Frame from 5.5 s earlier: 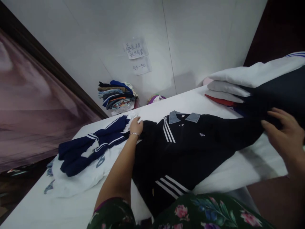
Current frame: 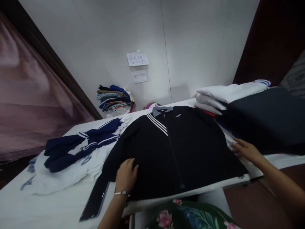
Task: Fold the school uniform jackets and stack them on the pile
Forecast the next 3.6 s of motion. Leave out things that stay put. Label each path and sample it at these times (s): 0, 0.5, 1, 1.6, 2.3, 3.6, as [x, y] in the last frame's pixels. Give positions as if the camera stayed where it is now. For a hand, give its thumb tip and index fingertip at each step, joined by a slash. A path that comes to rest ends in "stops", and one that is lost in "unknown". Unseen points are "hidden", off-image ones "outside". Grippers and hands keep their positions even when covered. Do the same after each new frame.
left hand: [136, 165]/[135, 160] [160, 157]/[159, 150] [161, 135]/[157, 131] [161, 136]/[157, 131] [160, 135]/[156, 131] [188, 143]/[189, 139]
right hand: [232, 142]/[227, 141] [228, 123]/[229, 122] [212, 122]/[211, 118] [170, 115]/[168, 111] [192, 120]/[191, 118] [237, 135]/[234, 134]

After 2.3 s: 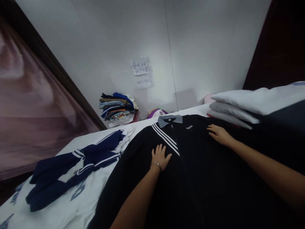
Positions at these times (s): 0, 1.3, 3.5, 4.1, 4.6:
black jacket with white stripes and grey collar: [186, 172] [187, 178] [174, 186] [171, 192] [174, 179]
left hand: [170, 153]/[165, 146] [212, 172]/[212, 165] [158, 96]/[155, 97] [175, 128]/[175, 128] [244, 217]/[220, 184]
right hand: [209, 133]/[206, 130] [291, 164]/[281, 161] [207, 194]/[198, 180] [203, 157]/[199, 151] [194, 127]/[190, 132]

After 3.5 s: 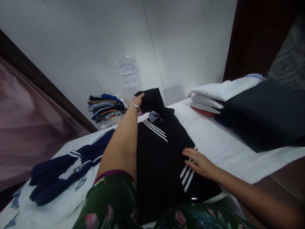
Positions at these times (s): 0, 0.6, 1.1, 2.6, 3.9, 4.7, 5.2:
black jacket with white stripes and grey collar: [162, 162] [159, 166] [164, 160] [168, 160] [164, 156] [162, 161] [158, 161]
left hand: [144, 94]/[141, 95] [157, 117]/[158, 117] [204, 168]/[194, 154] [168, 128]/[166, 128] [176, 134]/[172, 129] [176, 133]/[171, 128] [184, 169]/[183, 159]
right hand: [186, 163]/[180, 156] [184, 139]/[182, 136] [178, 118]/[176, 122] [174, 119]/[175, 116] [168, 123]/[168, 119] [196, 173]/[191, 162] [209, 194]/[200, 179]

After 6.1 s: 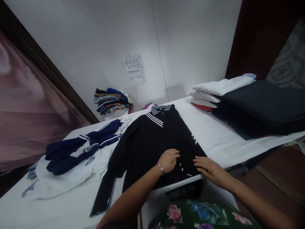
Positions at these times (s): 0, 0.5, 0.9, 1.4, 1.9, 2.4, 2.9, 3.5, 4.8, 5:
black jacket with white stripes and grey collar: [157, 148] [156, 148] [160, 146] [163, 140] [162, 140] [162, 139] [163, 140] [161, 147] [156, 145] [156, 145]
left hand: [175, 160]/[182, 157] [176, 132]/[177, 130] [170, 117]/[170, 118] [170, 114]/[168, 115] [167, 114]/[166, 115] [178, 114]/[173, 112] [179, 115]/[175, 113] [181, 125]/[176, 121] [151, 153]/[149, 148] [163, 157]/[161, 150]
right hand: [198, 168]/[192, 166] [178, 142]/[177, 132] [175, 147]/[176, 138] [175, 146]/[175, 138] [178, 144]/[175, 137] [178, 145]/[177, 137] [178, 146]/[178, 137] [179, 147]/[180, 139] [189, 155]/[188, 146] [192, 158]/[190, 149]

